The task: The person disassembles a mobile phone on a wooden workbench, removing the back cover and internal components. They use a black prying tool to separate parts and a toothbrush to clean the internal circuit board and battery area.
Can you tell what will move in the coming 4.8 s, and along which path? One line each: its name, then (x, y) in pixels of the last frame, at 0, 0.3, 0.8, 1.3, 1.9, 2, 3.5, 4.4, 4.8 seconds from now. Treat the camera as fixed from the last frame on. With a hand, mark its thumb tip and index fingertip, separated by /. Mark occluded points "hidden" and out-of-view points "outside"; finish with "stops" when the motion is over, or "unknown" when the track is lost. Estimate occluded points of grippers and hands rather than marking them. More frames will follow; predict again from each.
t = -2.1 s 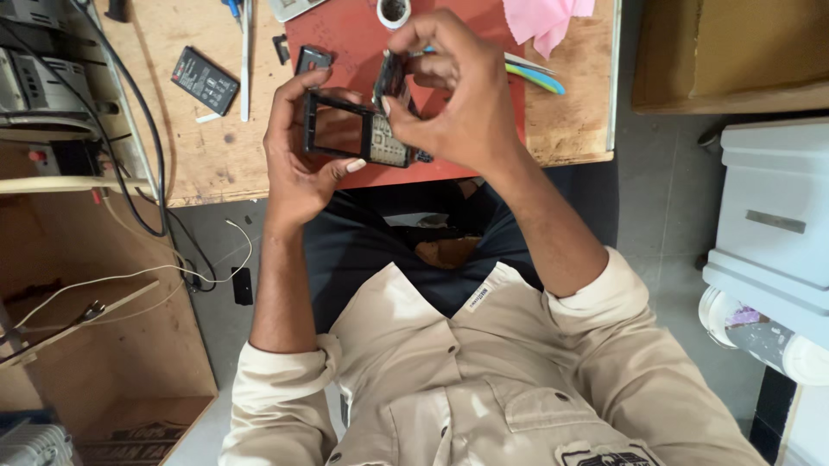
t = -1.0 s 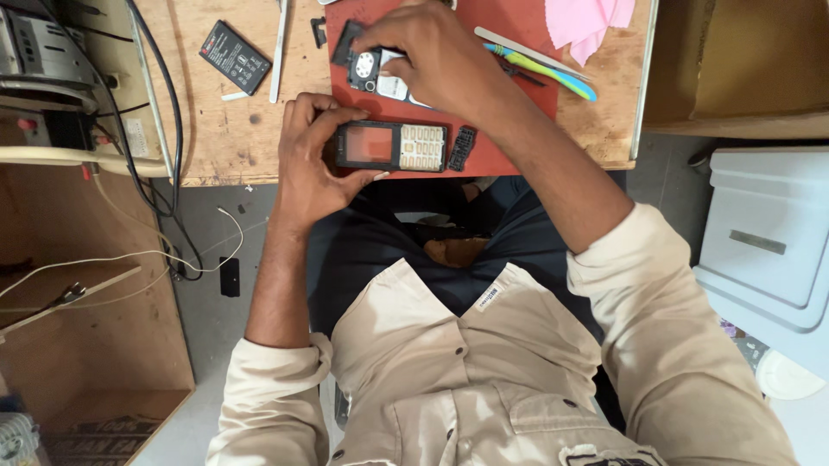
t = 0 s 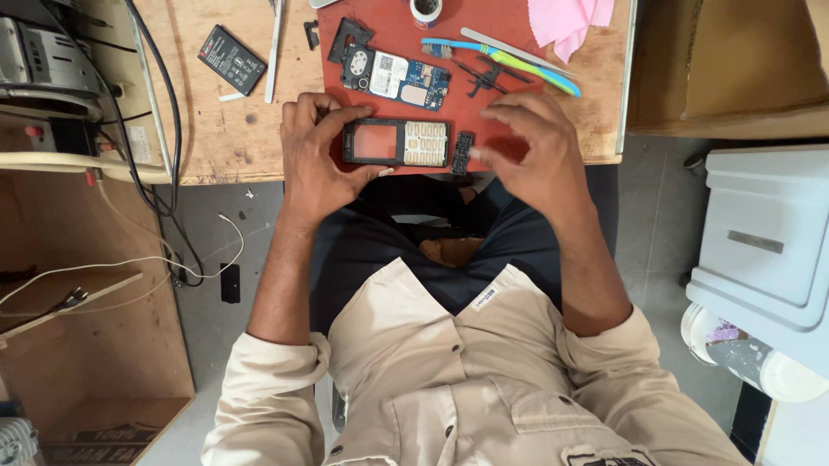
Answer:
black phone front housing with keypad: (396, 142) (397, 143) (429, 143) (437, 145) (434, 144) (435, 144) (440, 145) stops
small black phone end cover: (462, 153) (474, 146) (534, 112) hidden hidden hidden hidden hidden hidden
thin black T-shaped plastic strip: (478, 78) (478, 78) (483, 81) hidden hidden hidden (444, 122) stops
left hand: (391, 175)/(369, 111) (391, 172)/(368, 111) (423, 177)/(395, 106) (413, 179)/(392, 106) (414, 177)/(397, 109) (415, 180)/(401, 113) (430, 128)/(431, 114) (432, 125)/(428, 118) (425, 122)/(422, 118)
right hand: (473, 156)/(486, 114) (466, 171)/(473, 121) (508, 120)/(515, 86) (481, 123)/(480, 116) (460, 128)/(462, 123) (459, 127)/(463, 123) (471, 126)/(474, 118) (469, 125)/(477, 123) (471, 131)/(474, 125)

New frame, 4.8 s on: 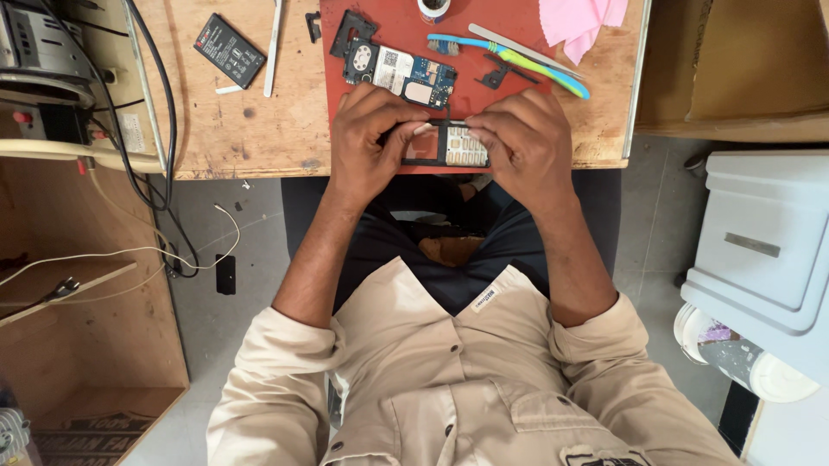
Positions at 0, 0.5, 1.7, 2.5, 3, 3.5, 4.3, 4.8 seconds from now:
left hand: (425, 120)/(422, 115) (431, 135)/(425, 129) (431, 130)/(427, 122) (428, 122)/(424, 114) (431, 125)/(424, 113) (424, 119)/(426, 111) (428, 121)/(427, 111) (443, 139)/(429, 112)
right hand: (472, 130)/(475, 124) (472, 138)/(475, 130) (471, 132)/(478, 127) (496, 121)/(497, 104) (481, 128)/(486, 118) (474, 124)/(482, 119) (452, 133)/(472, 115) (464, 128)/(474, 114)

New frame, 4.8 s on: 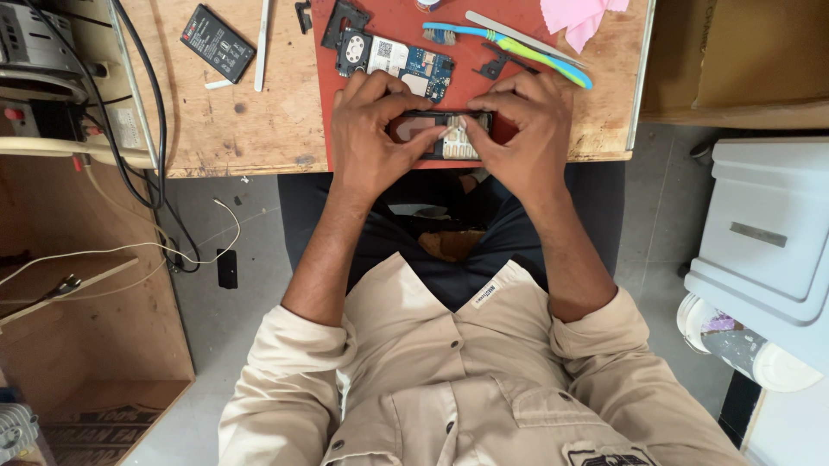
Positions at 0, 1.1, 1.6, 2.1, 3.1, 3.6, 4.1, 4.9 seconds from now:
thin black T-shaped plastic strip: (447, 113) (449, 113) (450, 114) (450, 114) (385, 90) (398, 91) hidden hidden
black plastic strip with square tab: (497, 63) (497, 63) (497, 63) (497, 63) (497, 63) (502, 92) (451, 137) (423, 151)
left hand: (443, 134)/(427, 106) (437, 141)/(431, 107) (441, 142)/(433, 106) (441, 139)/(432, 105) (374, 95)/(370, 78) (385, 97)/(387, 82) (428, 156)/(424, 149) (409, 161)/(407, 157)
right hand: (464, 123)/(474, 108) (469, 122)/(474, 108) (469, 123)/(474, 109) (471, 125)/(477, 107) (513, 85)/(516, 62) (503, 84)/(498, 72) (475, 142)/(475, 113) (464, 165)/(467, 152)

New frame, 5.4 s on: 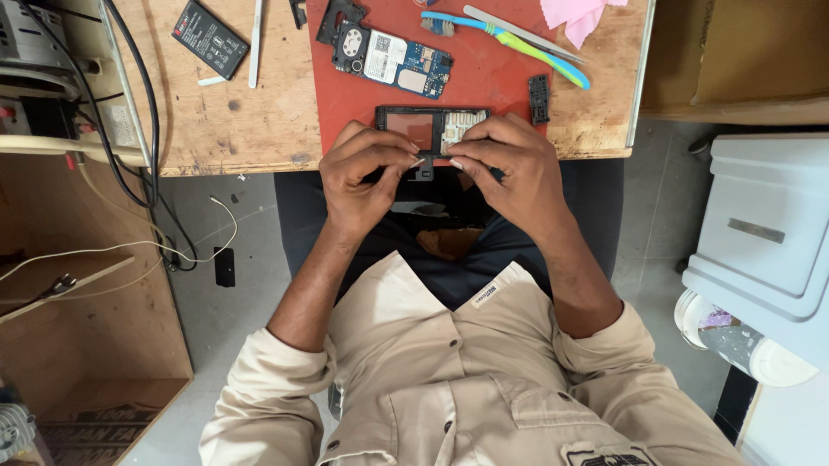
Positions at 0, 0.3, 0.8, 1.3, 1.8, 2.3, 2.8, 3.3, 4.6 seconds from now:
blue phone circuit board: (392, 61) (392, 61) (392, 61) (392, 61) (385, 58) (426, 133) (419, 132) (425, 129) (438, 133)
thin black T-shaped plastic strip: hidden hidden hidden (424, 106) (324, 81) (336, 98) stops
black plastic strip with square tab: (426, 166) (423, 165) (509, 65) (492, 58) stops
left hand: (403, 161)/(413, 160) (416, 154)/(408, 153) (397, 132)/(389, 104) (397, 115)/(401, 101) (305, 106)/(301, 105) (354, 130)/(332, 97) (395, 159)/(377, 102) (389, 156)/(387, 135) (435, 145)/(425, 124)
right hand: (455, 161)/(451, 146) (454, 161)/(451, 149) (539, 78)/(544, 67) (512, 74)/(518, 58) (411, 89)/(422, 41) (456, 157)/(458, 114) (445, 162)/(440, 125) (448, 150)/(439, 116) (455, 138)/(458, 118)

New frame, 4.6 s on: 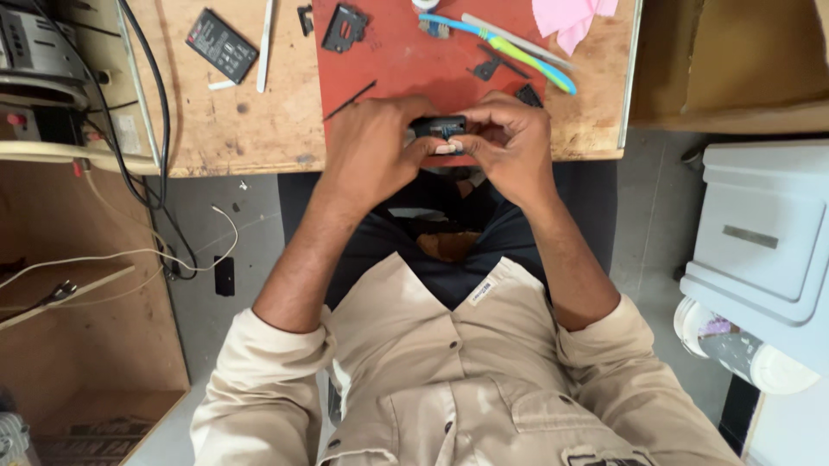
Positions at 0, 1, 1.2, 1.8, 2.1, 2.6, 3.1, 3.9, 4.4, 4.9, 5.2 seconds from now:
black phone front housing with keypad: (438, 129) (440, 142) (435, 148) (440, 175) (451, 216) (430, 219) (429, 156) (429, 116) (440, 122) stops
blue phone circuit board: (440, 131) (449, 142) (444, 148) hidden hidden hidden (439, 167) (430, 125) stops
small black phone end cover: (530, 97) (530, 97) (530, 97) (530, 97) (530, 97) (530, 97) (530, 97) (505, 100) (498, 121) (478, 123) (473, 124)
left hand: (437, 144)/(427, 124) (446, 135)/(433, 128) (438, 141)/(425, 134) (441, 177)/(439, 160) (442, 215)/(446, 205) (433, 233)/(425, 212) (409, 195)/(408, 180) (430, 130)/(428, 78) (444, 160)/(448, 99) stops
right hand: (456, 139)/(458, 120) (464, 145)/(461, 123) (461, 147)/(459, 125) (459, 174)/(468, 155) (459, 228)/(477, 199) (453, 236)/(467, 196) (450, 177)/(452, 164) (518, 113)/(523, 66) (501, 126)/(502, 95) (478, 125)/(491, 104) (473, 124)/(485, 102)

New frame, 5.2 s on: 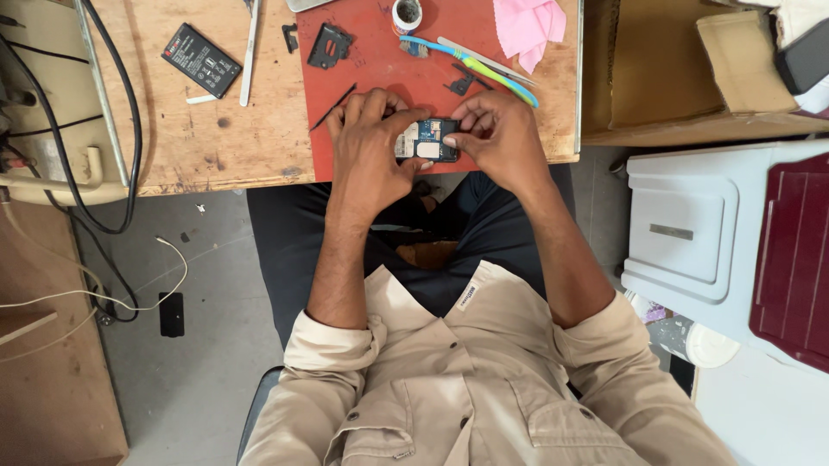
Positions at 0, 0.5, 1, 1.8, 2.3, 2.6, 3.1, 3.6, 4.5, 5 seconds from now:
black phone front housing with keypad: (418, 140) (418, 141) (424, 143) (423, 165) (437, 197) (435, 196) (434, 192) (430, 186) (420, 130) (423, 133)
blue phone circuit board: (418, 140) (418, 141) (424, 143) (423, 169) (437, 199) (435, 198) (434, 193) (430, 186) (420, 130) (421, 133)
small black phone end cover: (449, 140) (448, 139) (447, 137) (428, 136) (440, 146) (437, 144) (439, 141) (439, 137) (457, 126) (466, 132)
left hand: (425, 168)/(429, 114) (423, 168)/(429, 116) (429, 170)/(427, 119) (424, 132)/(414, 138) (429, 134)/(421, 143) (427, 131)/(420, 141) (430, 126)/(423, 140) (423, 123)/(417, 136) (416, 171)/(415, 102) outside
right hand: (448, 141)/(459, 121) (449, 157)/(449, 123) (449, 158)/(454, 127) (445, 147)/(433, 128) (455, 130)/(437, 133) (453, 132)/(436, 133) (454, 131)/(440, 130) (457, 119)/(436, 122) (488, 101)/(488, 97) (478, 108)/(477, 98)

